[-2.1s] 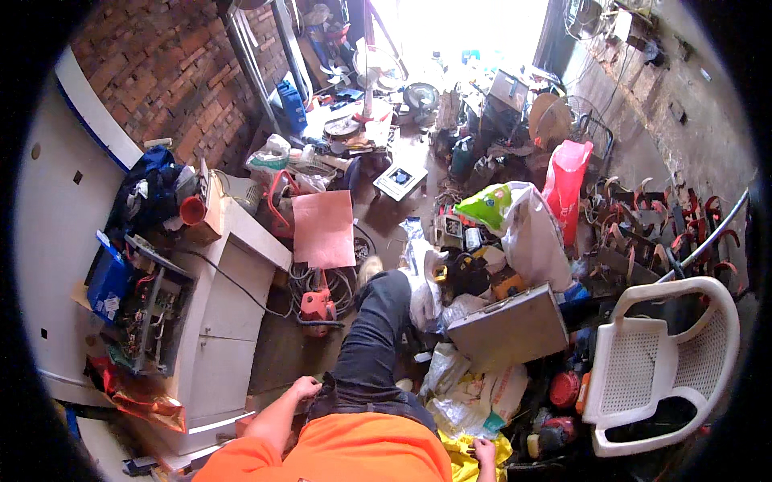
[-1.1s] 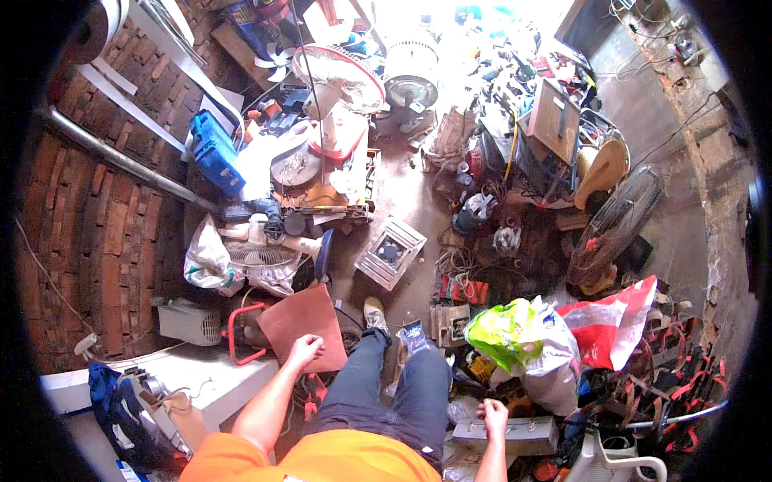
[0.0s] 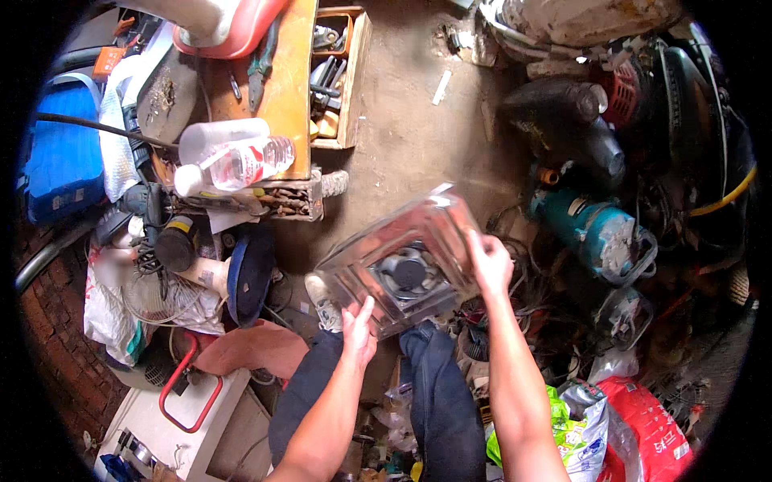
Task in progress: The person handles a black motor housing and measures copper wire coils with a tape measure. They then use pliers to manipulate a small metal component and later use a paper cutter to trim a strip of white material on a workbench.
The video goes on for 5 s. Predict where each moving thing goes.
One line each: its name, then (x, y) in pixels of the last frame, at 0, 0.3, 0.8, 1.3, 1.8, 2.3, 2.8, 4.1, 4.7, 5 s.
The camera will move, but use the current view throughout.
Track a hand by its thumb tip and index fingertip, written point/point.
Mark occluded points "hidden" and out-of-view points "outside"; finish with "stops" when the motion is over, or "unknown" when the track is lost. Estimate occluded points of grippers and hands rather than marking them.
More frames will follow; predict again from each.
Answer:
square metal stool with vent fan top: (404, 265) (455, 208) (433, 162) stops
pink and white table fan: (207, 22) (207, 22) (207, 22) (207, 22) (207, 22) (207, 22) outside hidden hidden hidden
left hand: (369, 296)/(367, 291) (393, 210)/(379, 213) (385, 180)/(337, 156) (403, 287)/(381, 260) (115, 213)/(124, 203) (132, 67)/(137, 59) outside unknown
right hand: (471, 234)/(480, 244) (521, 220)/(511, 235) (498, 180)/(492, 184) (479, 259)/(488, 248) (464, 419)/(466, 409) (369, 432)/(374, 425) (350, 434)/(354, 431) (351, 423)/(357, 423) (360, 424)/(367, 423) (366, 426)/(372, 423)

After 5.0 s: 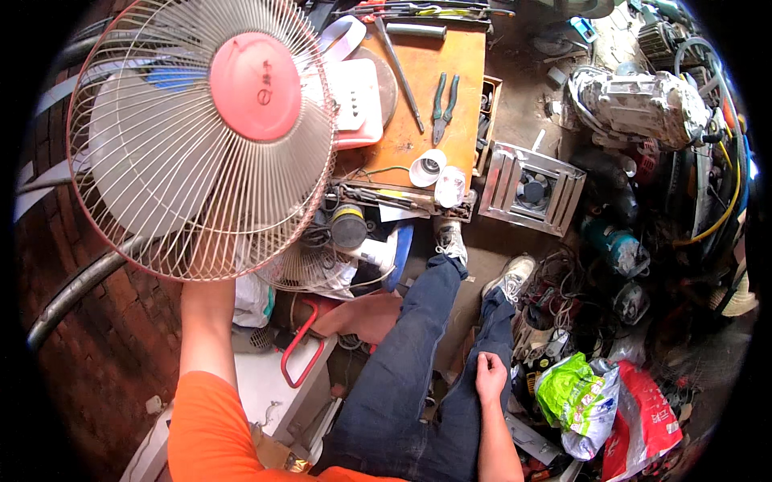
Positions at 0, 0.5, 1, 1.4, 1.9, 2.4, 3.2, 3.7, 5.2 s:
brown guillotine paper cutter: (749, 228) (749, 228) (749, 228) (749, 228) (749, 228) (749, 228) (740, 212) hidden (537, 192)
right hand: (482, 355)/(482, 355) (491, 355)/(490, 355) (521, 356)/(521, 354) (542, 357)/(541, 353) (506, 379)/(502, 378) (490, 380)/(488, 378) (698, 276)/(688, 284) (707, 320)/(703, 333) (528, 271)/(530, 277)

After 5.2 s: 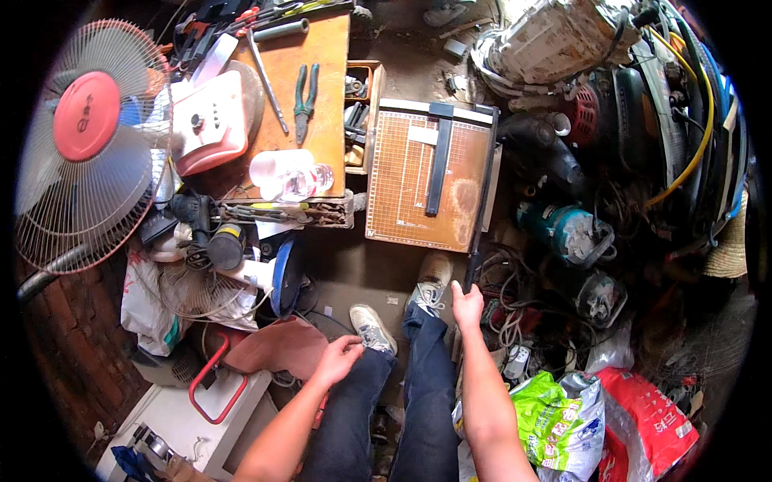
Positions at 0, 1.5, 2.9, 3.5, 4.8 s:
left hand: (360, 348)/(360, 341) (447, 203)/(445, 170) (429, 192)/(428, 169) stops
right hand: (455, 283)/(461, 290) (432, 100)/(447, 99) (415, 98)/(427, 97) stops

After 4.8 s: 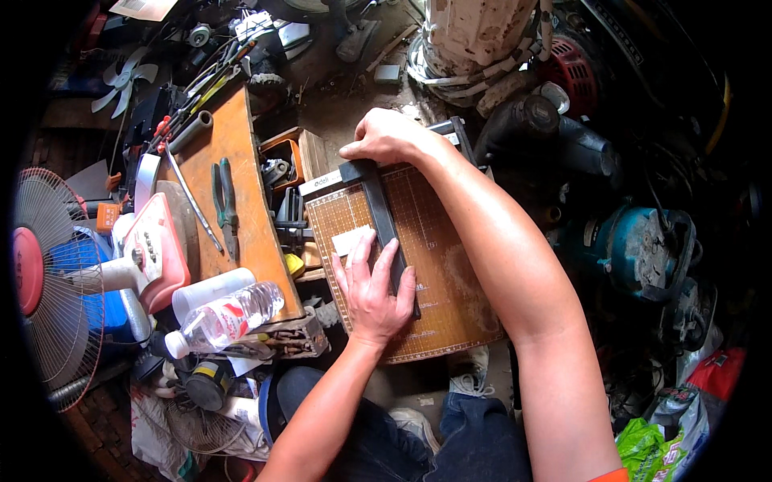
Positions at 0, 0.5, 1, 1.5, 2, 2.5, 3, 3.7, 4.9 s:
brown guillotine paper cutter: (403, 247) (400, 246) (402, 246) (401, 247) (400, 247) (401, 248) (389, 266) (400, 261) (400, 261)
right hand: (344, 154)/(365, 149) (343, 156)/(365, 149) (344, 155)/(362, 149) (342, 156)/(362, 151) (341, 155)/(360, 149) (346, 157)/(367, 153) (390, 168)/(390, 158) outside unknown

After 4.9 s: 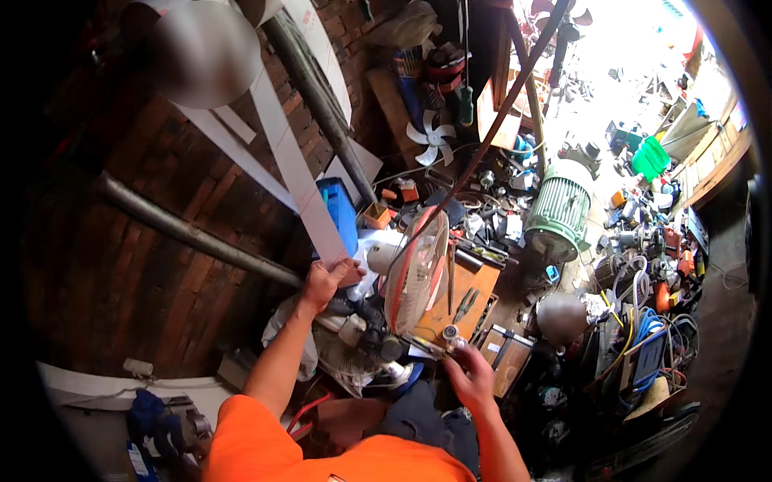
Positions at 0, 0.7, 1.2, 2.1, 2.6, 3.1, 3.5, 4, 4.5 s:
long white paper strip: (302, 187) (385, 254) (497, 362) (531, 334) (519, 352) (530, 329) (514, 343) (515, 345) (532, 334)
left hand: (348, 262)/(356, 263) (447, 409)/(453, 401) (566, 466)/(582, 444) (525, 408)/(522, 407) (500, 398)/(507, 389) (505, 388)/(504, 385) (501, 387)/(503, 384) unknown
right hand: (445, 363)/(454, 347) (460, 411)/(459, 394) outside (487, 427)/(485, 424) (538, 380)/(535, 375) (507, 387)/(507, 384) (510, 392)/(509, 391) (510, 407)/(507, 405) (528, 391)/(527, 392)

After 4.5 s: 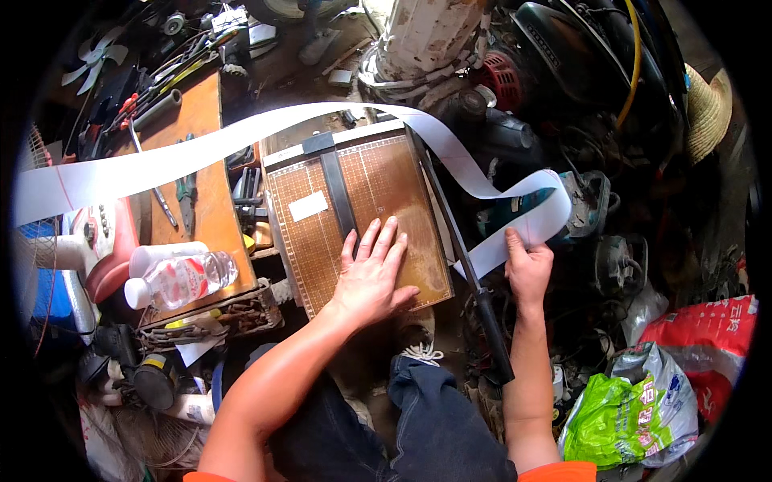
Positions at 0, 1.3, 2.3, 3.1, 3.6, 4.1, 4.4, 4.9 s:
long white paper strip: (404, 117) (401, 138) (411, 129) (374, 127) (384, 130) stops
left hand: (415, 291)/(401, 237) (431, 303)/(428, 307) (399, 282)/(385, 270) unknown
right hand: (507, 232)/(504, 237) (489, 229)/(473, 212) (469, 248)/(467, 249) (471, 216)/(469, 215) (457, 215)/(449, 224) (458, 213)/(448, 224) (455, 217)/(450, 222) (460, 213)/(449, 224)

